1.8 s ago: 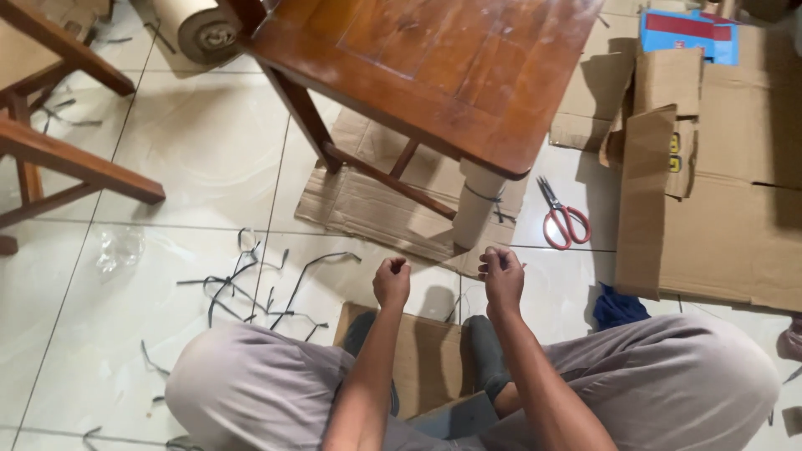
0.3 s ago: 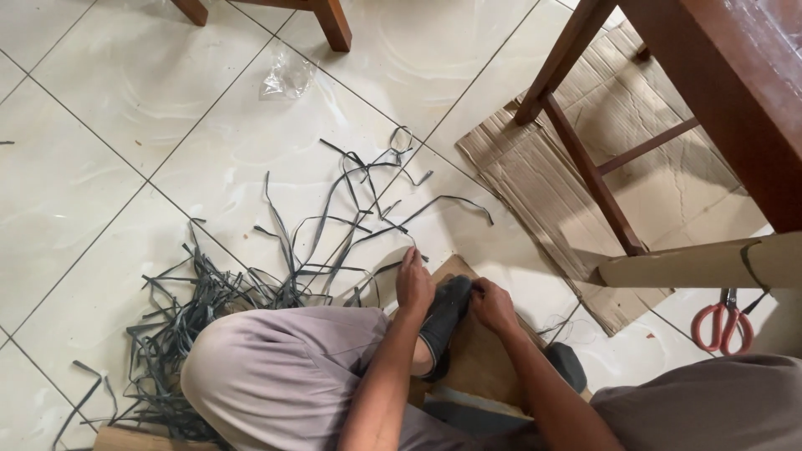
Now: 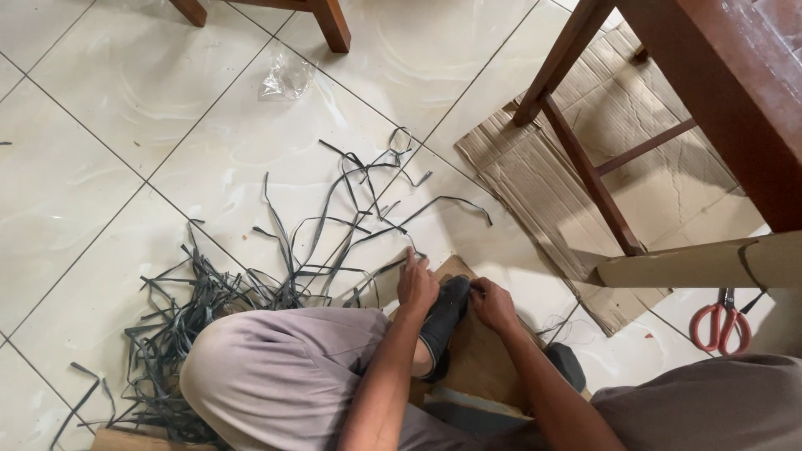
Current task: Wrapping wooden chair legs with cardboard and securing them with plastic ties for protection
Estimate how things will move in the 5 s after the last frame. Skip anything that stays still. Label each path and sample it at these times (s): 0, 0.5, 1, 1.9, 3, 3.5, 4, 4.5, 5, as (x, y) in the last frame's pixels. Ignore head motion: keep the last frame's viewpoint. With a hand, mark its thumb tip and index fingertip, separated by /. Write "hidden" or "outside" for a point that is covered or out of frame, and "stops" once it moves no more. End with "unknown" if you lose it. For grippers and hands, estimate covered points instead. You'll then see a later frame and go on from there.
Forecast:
short black plastic tie: (380, 271) (401, 248) (429, 256) (450, 244) stops
black plastic tie strip: hidden hidden hidden hidden hidden hidden hidden (273, 296) (389, 300)
left hand: (430, 274)/(428, 261) (450, 255)/(444, 228) (495, 271)/(500, 263) (379, 249)/(361, 239) (305, 210)/(303, 199) (247, 323)/(247, 317) (287, 313)/(281, 303) (273, 300)/(274, 294) (383, 292)/(383, 284)
right hand: (472, 294)/(470, 285) (470, 280)/(469, 274) (506, 237)/(491, 236) (451, 306)/(451, 283) (435, 292)/(438, 265) (401, 326)/(396, 316) (402, 332)/(395, 322) (401, 333)/(398, 324) (385, 289)/(383, 286)

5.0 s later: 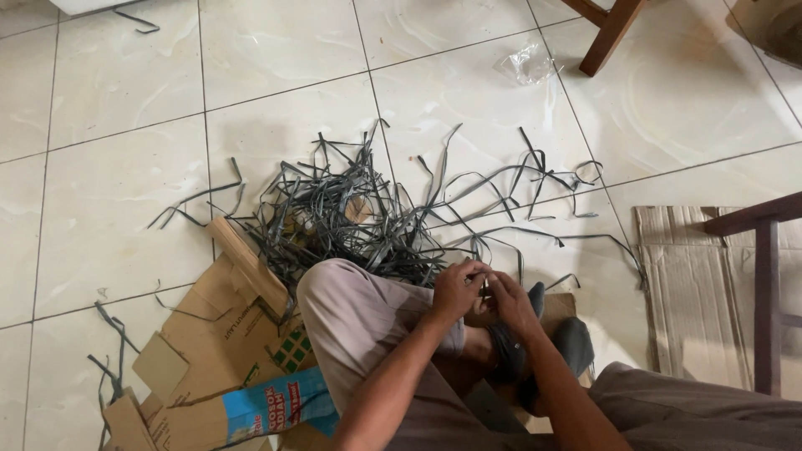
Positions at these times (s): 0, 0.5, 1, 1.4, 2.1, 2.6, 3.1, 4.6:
black plastic tie strip: (484, 286) (497, 260) (608, 315) (696, 375) outside outside outside (749, 445)
left hand: (486, 276)/(490, 270) (454, 239)/(449, 235) (615, 321)/(617, 314) (710, 364)/(712, 358) outside outside (765, 407)/(775, 406) outside/(728, 443)
right hand: (488, 275)/(483, 273) (540, 278)/(534, 286) (639, 321)/(633, 313) (691, 385)/(685, 385) outside outside outside outside

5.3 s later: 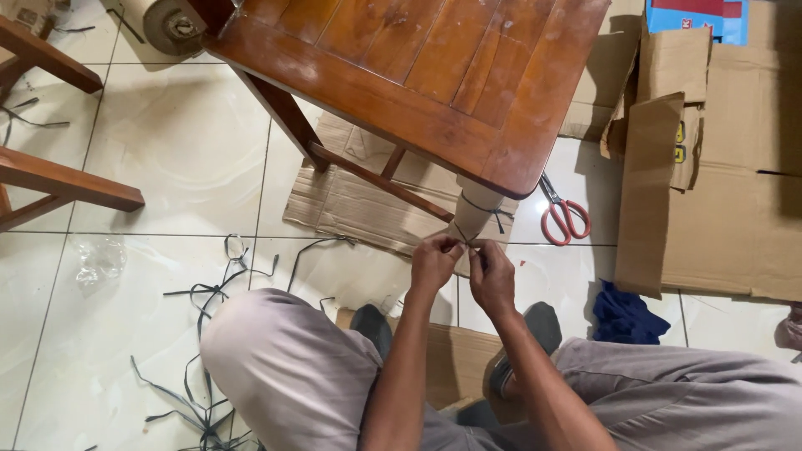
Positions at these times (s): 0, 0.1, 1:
left hand: (465, 247)/(462, 243) (464, 248)/(462, 245) (449, 221)/(468, 234)

